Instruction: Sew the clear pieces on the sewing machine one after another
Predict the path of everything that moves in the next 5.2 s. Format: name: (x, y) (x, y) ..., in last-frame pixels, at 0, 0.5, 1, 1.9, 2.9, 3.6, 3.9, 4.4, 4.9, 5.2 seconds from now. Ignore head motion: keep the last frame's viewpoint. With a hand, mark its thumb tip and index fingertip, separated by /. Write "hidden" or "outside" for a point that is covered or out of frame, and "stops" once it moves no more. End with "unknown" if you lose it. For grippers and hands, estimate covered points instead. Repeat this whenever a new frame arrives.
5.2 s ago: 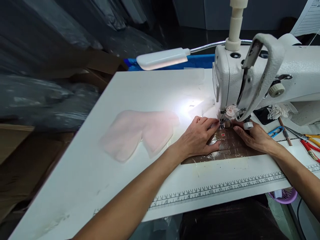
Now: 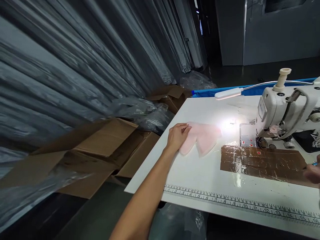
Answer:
sheer clear fabric piece: hidden (190, 131) (253, 163) (260, 153) (248, 157) (249, 158) (249, 158) (249, 158) (248, 158) (253, 158)
left hand: (190, 127)/(190, 127) (190, 127)/(192, 127) (281, 211)/(285, 195) (249, 158)/(256, 148) (245, 147)/(238, 138) (245, 154)/(239, 140) (245, 155)/(239, 140) (245, 155)/(238, 139) (243, 151)/(238, 139) (252, 153)/(251, 151)

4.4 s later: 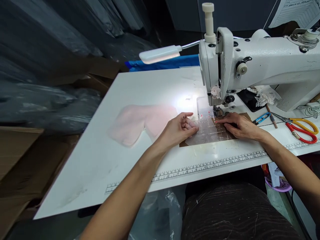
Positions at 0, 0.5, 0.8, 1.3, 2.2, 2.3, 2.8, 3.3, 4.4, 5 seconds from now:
sheer clear fabric piece: (206, 130) (204, 130) (209, 129) (210, 123) (209, 124) (209, 124) (210, 124) (212, 124) (211, 118) (210, 115)
left hand: (200, 128)/(194, 115) (198, 124)/(193, 114) (206, 124)/(207, 123) (212, 120)/(212, 114) (211, 122)/(214, 113) (211, 122)/(214, 113) (212, 122)/(213, 113) (212, 125)/(214, 125) (210, 118)/(210, 111) (211, 130)/(215, 128)
right hand: (225, 125)/(214, 124) (223, 134)/(212, 136) (223, 134)/(212, 135) (222, 126)/(213, 124) (221, 127)/(212, 124) (221, 127)/(212, 124) (221, 127)/(212, 124) (222, 126)/(213, 124) (224, 122)/(215, 118) (225, 119)/(220, 121)

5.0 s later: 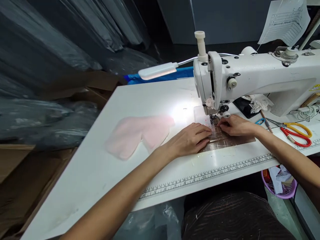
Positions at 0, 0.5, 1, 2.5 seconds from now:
sheer clear fabric piece: (207, 124) (206, 125) (206, 125) (200, 113)
left hand: (208, 138)/(212, 136) (210, 135)/(210, 137) (209, 135)/(210, 139) (208, 135)/(211, 127)
right hand: (222, 126)/(217, 129) (219, 128)/(213, 127) stops

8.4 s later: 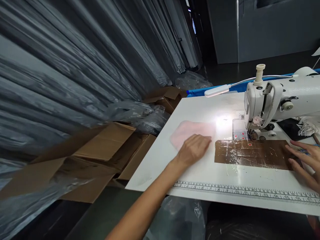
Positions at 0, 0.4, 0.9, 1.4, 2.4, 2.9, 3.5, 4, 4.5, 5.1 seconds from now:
sheer clear fabric piece: (206, 139) (263, 189) (246, 148) (255, 151) (244, 150) (242, 151) (241, 150) (245, 150) (244, 145) (243, 146)
left hand: (207, 140)/(210, 140) (270, 196)/(282, 193) (230, 142)/(234, 134) (243, 155)/(244, 147) (237, 147)/(234, 138) (240, 148)/(234, 139) (241, 148)/(234, 139) (244, 145)/(244, 143) (244, 139)/(247, 136) (244, 142)/(248, 137)
right hand: (292, 162)/(283, 149) (290, 169)/(278, 152) (259, 147)/(257, 147) (261, 148)/(263, 145) (253, 144)/(244, 140) (254, 149)/(245, 146) (259, 156)/(249, 156) (259, 156)/(248, 155) (256, 151)/(247, 147) (256, 151)/(247, 147)

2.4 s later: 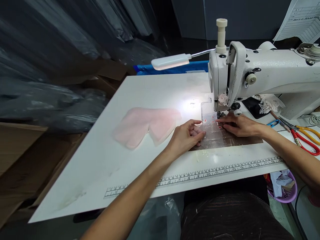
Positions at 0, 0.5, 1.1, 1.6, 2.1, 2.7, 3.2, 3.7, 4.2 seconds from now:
left hand: (206, 132)/(203, 124) (209, 133)/(203, 124) (210, 133)/(202, 124) (212, 130)/(213, 127) (214, 124)/(216, 120) (213, 126)/(217, 121) stops
right hand: (222, 127)/(214, 124) (223, 132)/(215, 131) (228, 138)/(218, 139) (227, 138)/(218, 139) (225, 133)/(216, 131) stops

